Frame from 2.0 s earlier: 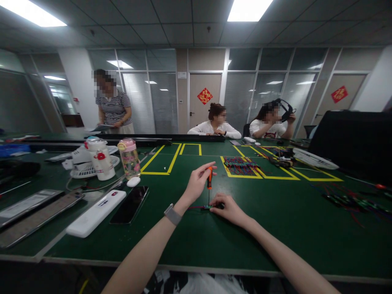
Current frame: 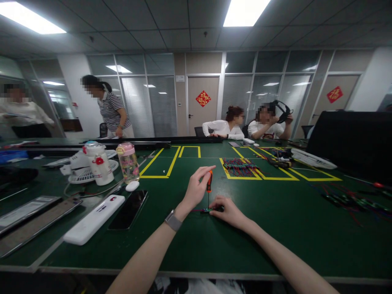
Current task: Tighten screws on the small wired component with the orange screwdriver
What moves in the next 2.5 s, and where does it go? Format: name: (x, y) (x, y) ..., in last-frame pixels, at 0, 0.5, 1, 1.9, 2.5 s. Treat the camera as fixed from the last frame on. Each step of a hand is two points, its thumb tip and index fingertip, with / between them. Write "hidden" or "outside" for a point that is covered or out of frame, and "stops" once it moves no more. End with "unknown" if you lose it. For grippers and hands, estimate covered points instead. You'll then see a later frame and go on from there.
left hand: (211, 173)/(216, 167) (211, 174)/(217, 167) (212, 173)/(216, 167) (218, 179)/(220, 172) (214, 177)/(218, 171)

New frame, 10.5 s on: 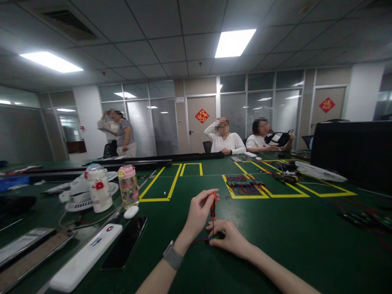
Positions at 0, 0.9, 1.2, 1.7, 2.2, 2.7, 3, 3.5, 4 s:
left hand: (213, 196)/(220, 192) (216, 197)/(218, 195) (216, 198)/(218, 194) (214, 197)/(218, 191) (213, 196)/(219, 188) (214, 196)/(217, 190) (213, 196)/(217, 188) (215, 200)/(221, 191) (226, 205)/(230, 195)
right hand: (209, 241)/(209, 242) (209, 241)/(210, 242) (209, 240)/(208, 241) (210, 241)/(208, 241) (210, 242)/(209, 239) (211, 243)/(209, 239) (211, 242)/(209, 238) (218, 217)/(217, 222) (168, 279)/(162, 273)

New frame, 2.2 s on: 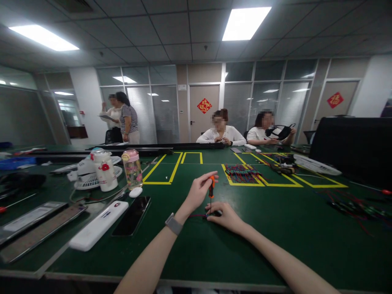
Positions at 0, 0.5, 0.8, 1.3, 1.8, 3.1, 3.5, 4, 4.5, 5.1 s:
left hand: (213, 179)/(218, 173) (214, 180)/(217, 175) (213, 180)/(217, 174) (215, 183)/(220, 176) (225, 188)/(228, 180) (221, 185)/(225, 177) (215, 183)/(219, 175) (214, 181)/(219, 175) (215, 182)/(219, 176) (213, 180)/(214, 177)
right hand: (208, 220)/(206, 217) (209, 220)/(206, 217) (208, 219)/(206, 216) (216, 199)/(215, 203) (172, 243)/(165, 239) (152, 241)/(164, 239) (210, 194)/(205, 198) (208, 220)/(208, 217) stops

